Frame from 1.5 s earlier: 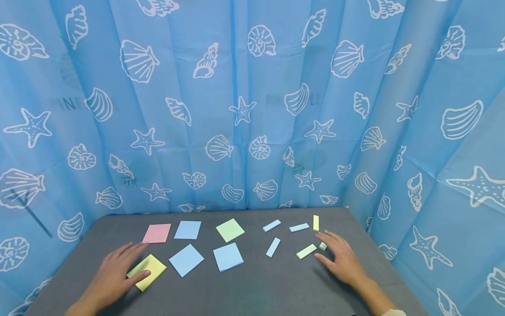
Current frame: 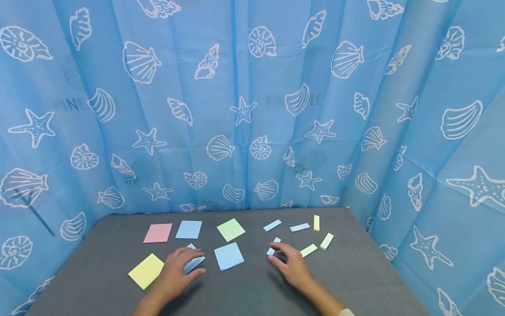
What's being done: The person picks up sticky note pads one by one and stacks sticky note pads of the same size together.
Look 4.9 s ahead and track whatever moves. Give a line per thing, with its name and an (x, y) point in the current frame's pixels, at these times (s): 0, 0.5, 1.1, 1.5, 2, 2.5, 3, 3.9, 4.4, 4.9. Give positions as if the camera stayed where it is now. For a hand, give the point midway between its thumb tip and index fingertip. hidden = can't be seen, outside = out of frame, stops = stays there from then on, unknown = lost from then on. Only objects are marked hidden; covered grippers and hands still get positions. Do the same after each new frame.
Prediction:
left hand: (209, 262) (218, 261) (225, 260) (227, 262) (228, 262) (232, 261) (231, 259) stops
right hand: (274, 252) (258, 252) (245, 252) (241, 256) (243, 260) (247, 263) (243, 261) stops

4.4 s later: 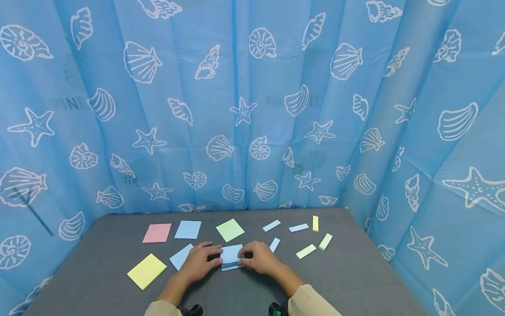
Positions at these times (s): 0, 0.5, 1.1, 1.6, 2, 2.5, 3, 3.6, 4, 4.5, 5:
green square sticky note pad: (230, 230) (230, 230) (230, 230) (230, 230) (230, 230) (230, 230) (230, 230) (229, 230) (221, 231) stops
left hand: (228, 255) (229, 257) (229, 260) (229, 259) (231, 249) (233, 244) (233, 237) (231, 235) (223, 237) stops

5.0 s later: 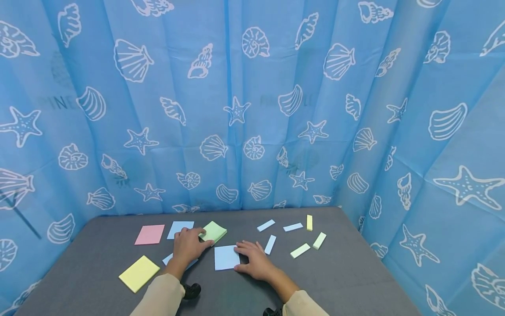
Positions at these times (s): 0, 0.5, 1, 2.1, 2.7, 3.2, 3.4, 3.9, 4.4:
left hand: (214, 238) (214, 239) (214, 239) (210, 236) (208, 235) (207, 233) (208, 232) (206, 228) (204, 229)

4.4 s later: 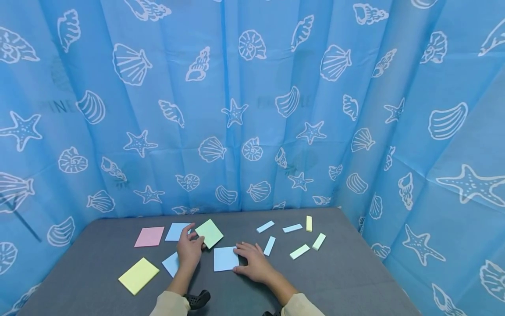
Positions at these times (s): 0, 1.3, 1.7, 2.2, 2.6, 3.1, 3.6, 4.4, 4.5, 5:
green square sticky note pad: (209, 233) (220, 250) (222, 255) (224, 256) (225, 257) (227, 258) (226, 257) (228, 245) stops
left hand: (203, 231) (213, 242) (215, 243) (218, 243) (217, 246) (223, 259) (224, 265) (225, 255) stops

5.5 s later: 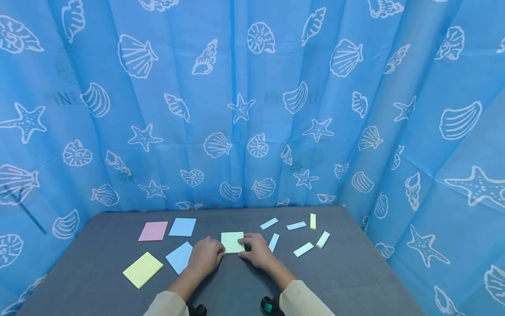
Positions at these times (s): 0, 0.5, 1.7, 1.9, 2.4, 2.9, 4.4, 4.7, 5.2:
left hand: (228, 253) (229, 251) (213, 249) (208, 251) (198, 255) (196, 259) stops

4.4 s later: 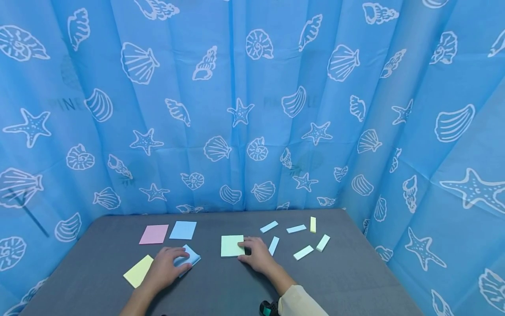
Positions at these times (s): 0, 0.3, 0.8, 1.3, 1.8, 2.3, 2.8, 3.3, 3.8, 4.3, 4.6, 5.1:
blue square sticky note pad: (185, 258) (185, 258) (185, 259) (185, 260) (185, 260) (184, 261) (183, 259) (185, 257) (191, 250) (203, 247) (213, 246) (223, 244)
left hand: (196, 261) (196, 260) (197, 262) (189, 262) (183, 262) (180, 263) (179, 263) (181, 259) (185, 251) (196, 244) (206, 241) (217, 240)

